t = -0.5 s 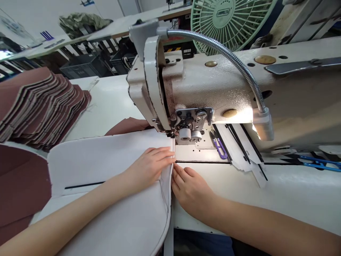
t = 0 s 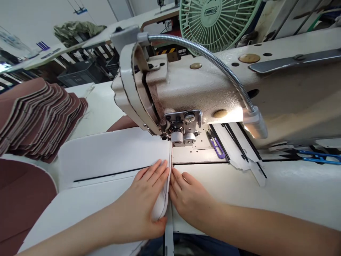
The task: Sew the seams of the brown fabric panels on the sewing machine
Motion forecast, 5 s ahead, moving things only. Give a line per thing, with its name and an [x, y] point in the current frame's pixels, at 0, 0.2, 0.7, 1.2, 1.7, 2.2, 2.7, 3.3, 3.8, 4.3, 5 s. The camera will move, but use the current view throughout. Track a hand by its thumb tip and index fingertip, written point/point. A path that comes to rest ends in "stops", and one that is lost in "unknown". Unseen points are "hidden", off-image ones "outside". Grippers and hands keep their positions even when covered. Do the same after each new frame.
brown fabric panel with white backing: [109, 181] [111, 176] [110, 166] [108, 158] [105, 149] [100, 144] [103, 140] [103, 140] [105, 141] [107, 145] [112, 145]
white strip with black edge: [169, 228] [169, 221] [168, 208] [168, 194] [167, 182] [167, 171] hidden hidden hidden hidden hidden
left hand: [161, 217]/[172, 170] [158, 203]/[172, 166] [164, 190]/[172, 159] [159, 186]/[171, 175] [162, 169]/[166, 162] [155, 167]/[164, 158] [148, 161]/[162, 152] [160, 156]/[164, 152] [164, 152]/[166, 152] [164, 152]/[166, 154] [163, 152]/[168, 153]
right hand: [170, 193]/[168, 181] [169, 192]/[167, 180] [169, 194]/[168, 183] [170, 193]/[166, 179] [171, 185]/[165, 173] [172, 172]/[166, 162] [172, 171]/[166, 164] [173, 164]/[167, 158] [172, 162]/[168, 158] [172, 163]/[168, 160] [172, 159]/[166, 154]

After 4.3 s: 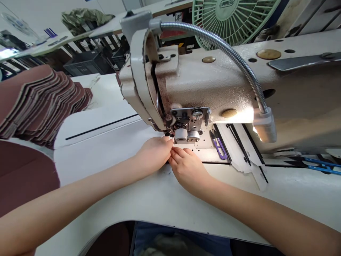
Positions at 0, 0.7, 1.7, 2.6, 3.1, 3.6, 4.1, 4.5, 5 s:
brown fabric panel with white backing: [109, 137] [114, 137] [119, 128] [126, 127] [127, 126] [119, 129] [108, 142] [98, 153] [98, 153]
purple thread snips: [219, 146] [219, 146] [219, 146] [219, 146] [219, 146] [215, 146] [223, 146] [179, 162] [162, 160]
left hand: [166, 148]/[167, 150] [165, 148]/[169, 149] [162, 145]/[170, 144] [163, 144]/[167, 147] [161, 150]/[164, 152] [148, 160]/[152, 166] [131, 177]/[136, 185] [117, 194]/[124, 204] [118, 194]/[124, 203]
right hand: [173, 160]/[169, 156] [173, 156]/[167, 150] [174, 154]/[165, 153] [173, 156]/[162, 155] [173, 157]/[162, 156] [201, 151]/[206, 143] [217, 152]/[221, 150] [168, 170]/[177, 164] [150, 167]/[159, 165]

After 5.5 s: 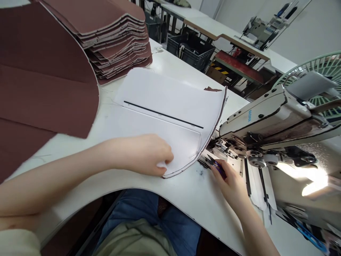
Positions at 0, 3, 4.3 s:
brown fabric panel with white backing: [163, 121] [175, 148] [163, 145]
purple thread snips: [215, 166] [231, 181] [231, 181]
left hand: [163, 165]/[158, 168] [161, 136]/[168, 126] [159, 134]/[167, 126]

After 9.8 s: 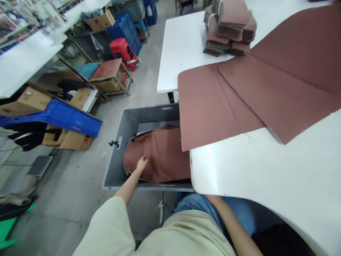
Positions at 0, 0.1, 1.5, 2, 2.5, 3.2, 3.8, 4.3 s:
brown fabric panel with white backing: [159, 154] [157, 155] [132, 166] [136, 239] hidden hidden outside outside
left hand: [151, 158]/[149, 156] [151, 157]/[149, 155] [66, 175]/[71, 167] unknown

